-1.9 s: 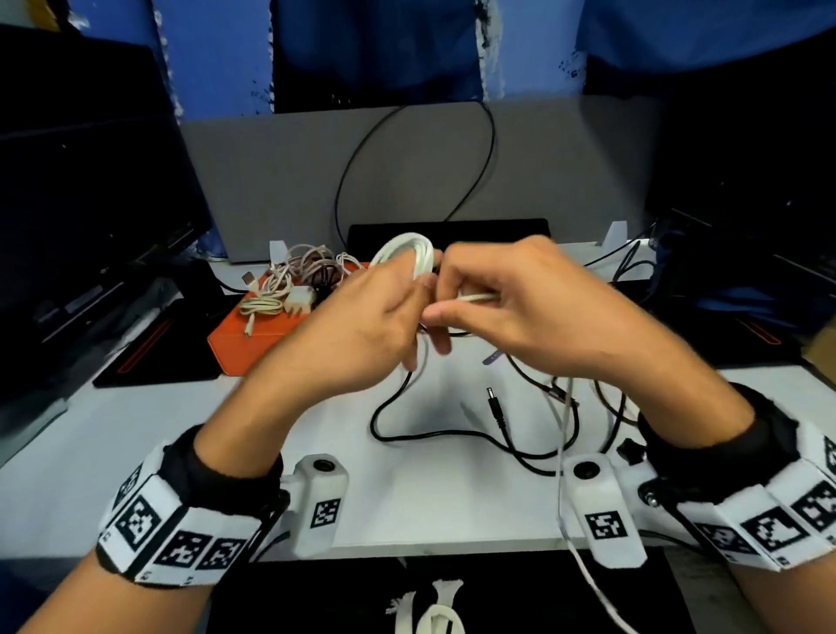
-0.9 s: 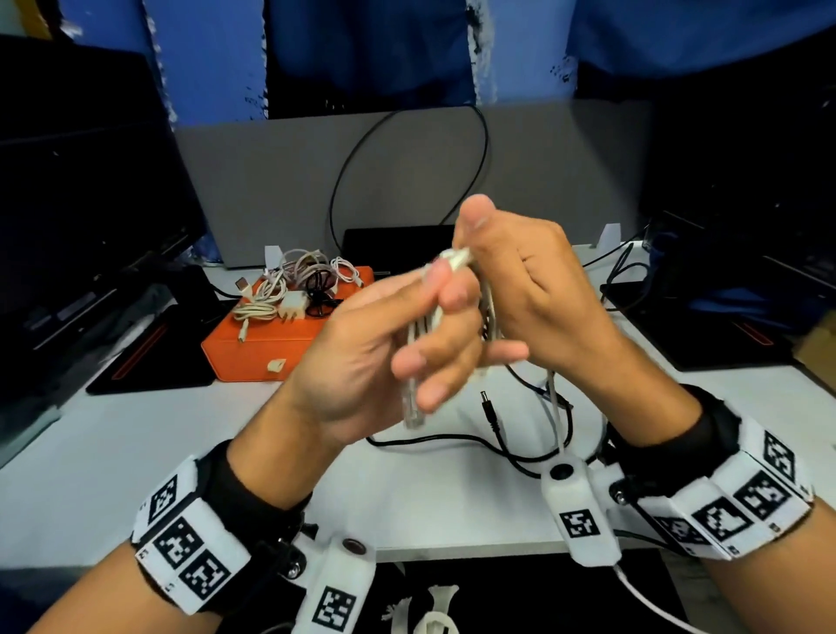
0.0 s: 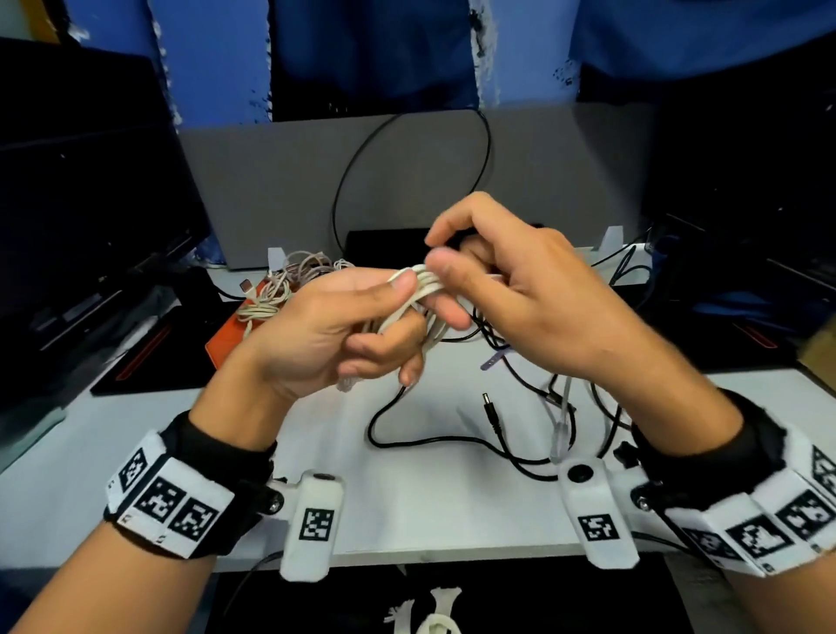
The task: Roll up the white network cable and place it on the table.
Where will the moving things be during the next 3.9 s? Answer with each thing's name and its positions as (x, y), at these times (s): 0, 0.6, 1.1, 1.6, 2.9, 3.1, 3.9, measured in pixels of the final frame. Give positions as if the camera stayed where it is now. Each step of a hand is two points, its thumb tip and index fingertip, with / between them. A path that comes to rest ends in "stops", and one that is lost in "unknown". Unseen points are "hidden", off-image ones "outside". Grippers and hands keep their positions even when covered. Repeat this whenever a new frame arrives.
white network cable: (418, 294) (443, 316) (439, 300) (367, 222) (449, 267) (463, 305) (455, 244)
left hand: (421, 279)/(451, 329) (437, 266)/(444, 315) (411, 229)/(432, 305) (349, 192)/(398, 237) (401, 226)/(445, 268) (424, 255)/(455, 298) (429, 240)/(439, 275)
right hand: (429, 256)/(437, 256) (450, 226)/(467, 283) (451, 229)/(461, 279) (393, 349)/(409, 373) (464, 208)/(486, 274) (450, 252)/(487, 304) (481, 198)/(463, 241)

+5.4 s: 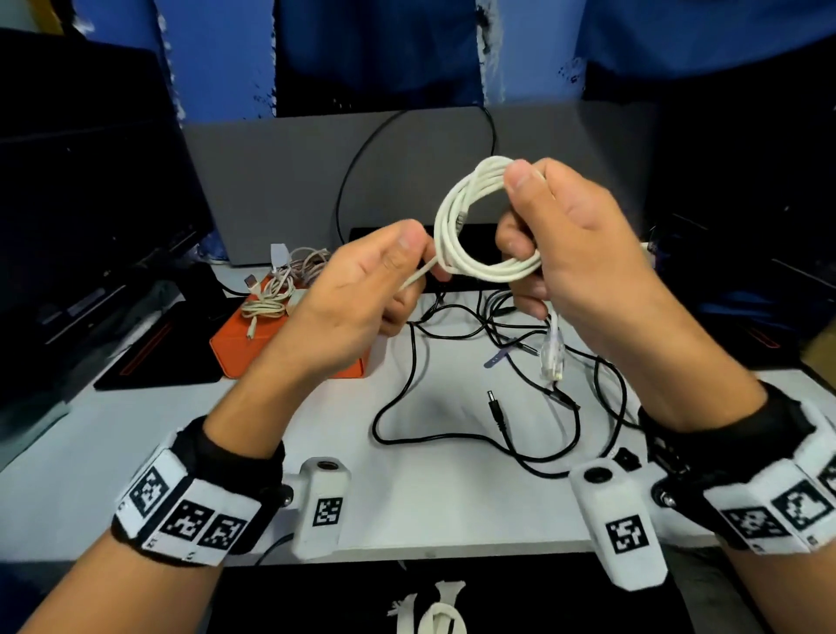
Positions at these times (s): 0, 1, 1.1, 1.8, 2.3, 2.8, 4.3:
white network cable: (486, 222) hidden hidden hidden hidden hidden (386, 233)
left hand: (414, 228)/(440, 279) (404, 233)/(412, 257) (390, 228)/(398, 252) (415, 232)/(424, 256) (397, 218)/(406, 229) (391, 215)/(413, 230) (372, 235)/(376, 242)
right hand: (511, 166)/(512, 214) (483, 215)/(443, 215) (488, 235)/(453, 248) (496, 205)/(471, 240) (467, 273)/(438, 261) (482, 224)/(447, 235) (424, 354)/(422, 323)

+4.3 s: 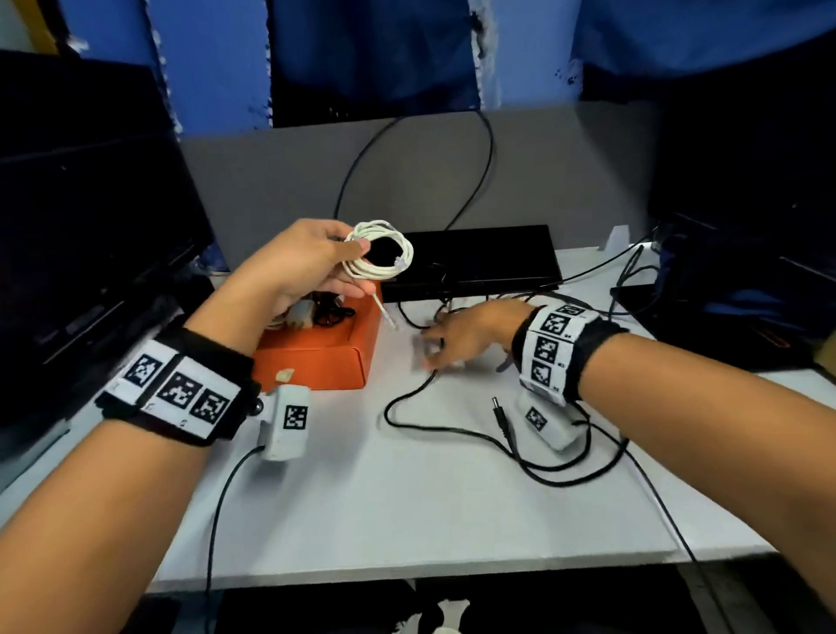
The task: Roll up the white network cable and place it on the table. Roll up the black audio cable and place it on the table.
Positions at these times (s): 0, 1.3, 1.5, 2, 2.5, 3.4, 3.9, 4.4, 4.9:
white network cable: (378, 250) (414, 317) (416, 316) (427, 323) stops
black audio cable: (481, 431) (515, 423) (514, 423) (509, 404) (521, 352) (472, 352) (493, 330) (527, 349) (544, 341)
left hand: (370, 244)/(374, 251) (402, 292)/(402, 298) (407, 289)/(411, 302) (410, 294)/(414, 292) (471, 261)/(477, 282) (436, 267)/(452, 292) (531, 242)/(497, 266) (532, 284)/(557, 293) (419, 184)/(429, 226)
right hand: (426, 363)/(423, 331) (524, 325)/(489, 320) (509, 336)/(480, 332) (499, 301)/(494, 313) (518, 224)/(521, 237) (520, 345)/(559, 349) (562, 286)/(577, 299) (594, 160)/(560, 162) (519, 237)/(537, 236)

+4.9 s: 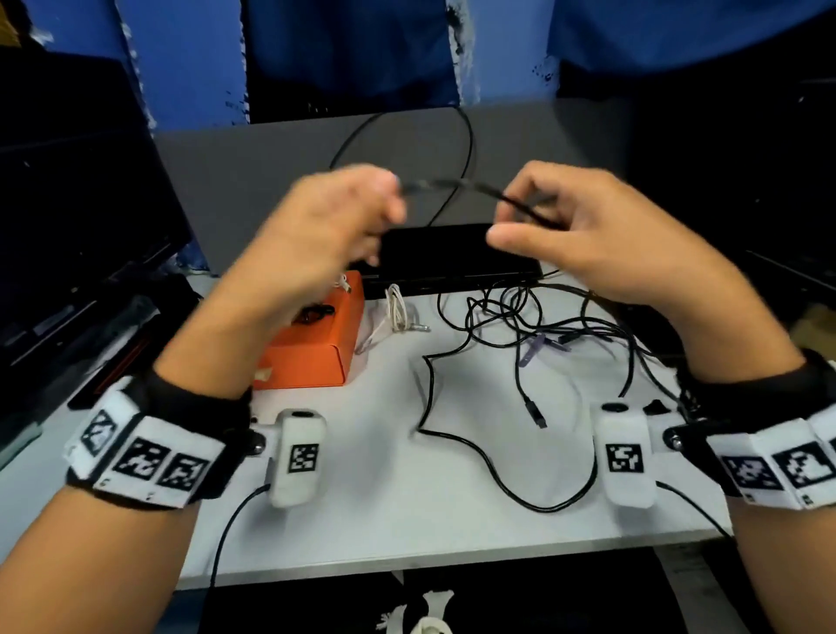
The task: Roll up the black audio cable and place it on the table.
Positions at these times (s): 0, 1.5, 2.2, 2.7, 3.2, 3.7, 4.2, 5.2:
black audio cable: (509, 333) (498, 338) (513, 332) (506, 318) (454, 344) (403, 358) (449, 366) (419, 327)
left hand: (386, 179)/(397, 221) (426, 298)/(406, 315) (317, 61)/(315, 85) (129, 120)/(161, 126) (376, 244)/(388, 304) (277, 187)/(338, 170) (387, 285)/(411, 329) (376, 251)/(413, 283)
right hand: (487, 232)/(505, 231) (510, 248)/(492, 267) (558, 218)/(578, 226) (589, 285)/(590, 240) (432, 250)/(417, 257) (390, 313)/(365, 275) (407, 284)/(409, 281) (426, 229)/(436, 276)

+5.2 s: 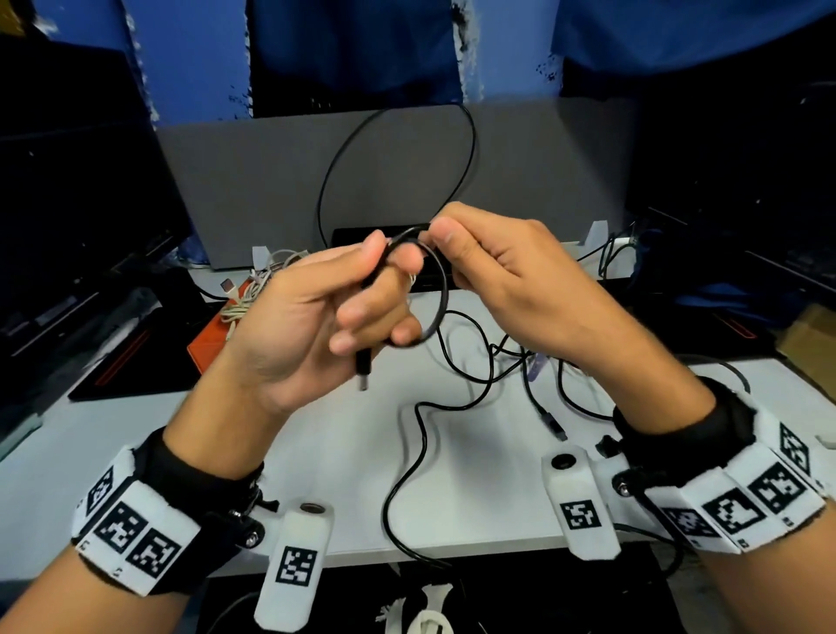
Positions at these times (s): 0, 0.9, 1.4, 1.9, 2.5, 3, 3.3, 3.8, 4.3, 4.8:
black audio cable: (425, 320) (430, 327) (428, 321) (410, 282) (410, 322) (414, 315) (417, 324) (303, 235) (384, 308) (403, 305)
left hand: (384, 244)/(420, 276) (398, 274)/(409, 324) (398, 251)/(418, 299) (362, 223)/(412, 233) (388, 268)/(414, 318) (408, 256)/(431, 308) (388, 226)/(439, 246) (262, 178)/(318, 148) (388, 265)/(432, 313) (393, 243)/(413, 311)
right hand: (433, 223)/(441, 270) (404, 298)/(437, 300) (412, 227)/(409, 294) (429, 213)/(434, 259) (416, 278)/(424, 293) (417, 241)/(414, 304) (420, 230)/(409, 279) (378, 357)/(357, 350) (420, 255)/(430, 260) (416, 234)/(416, 300)

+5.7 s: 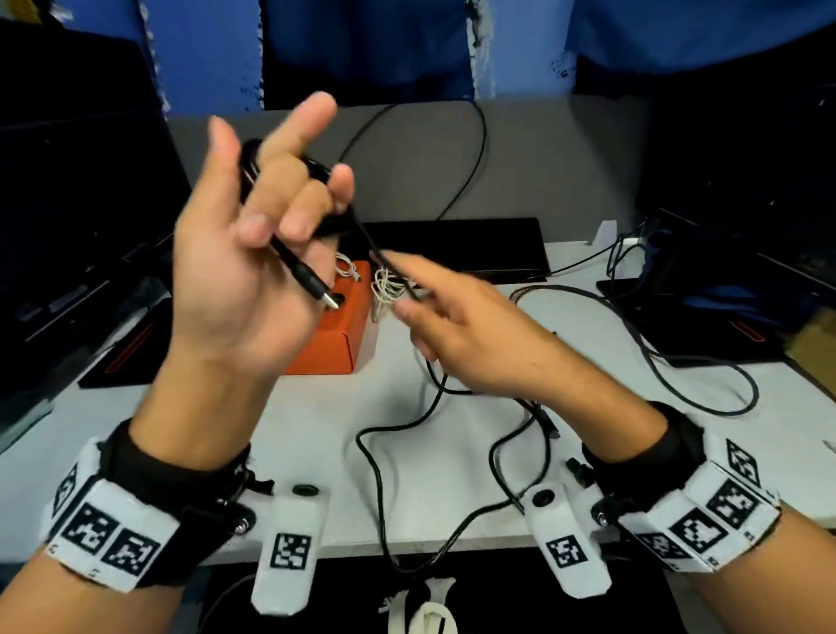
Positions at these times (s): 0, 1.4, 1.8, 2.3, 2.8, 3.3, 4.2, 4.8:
black audio cable: (307, 203) (411, 312) (438, 316) (321, 240) (401, 307) (423, 315) (348, 239) (387, 310)
left hand: (241, 136)/(345, 124) (415, 241)/(429, 327) (454, 261)/(446, 345) (304, 156)/(349, 212) (426, 239)/(414, 334) (452, 260)/(446, 324) (349, 187)/(395, 202) (396, 288)/(364, 337)
right hand: (401, 300)/(368, 266) (432, 223)/(413, 306) (456, 206)/(458, 312) (375, 362)/(382, 364) (410, 260)/(430, 262) (448, 220)/(456, 313) (385, 336)/(407, 360) (437, 222)/(490, 285)

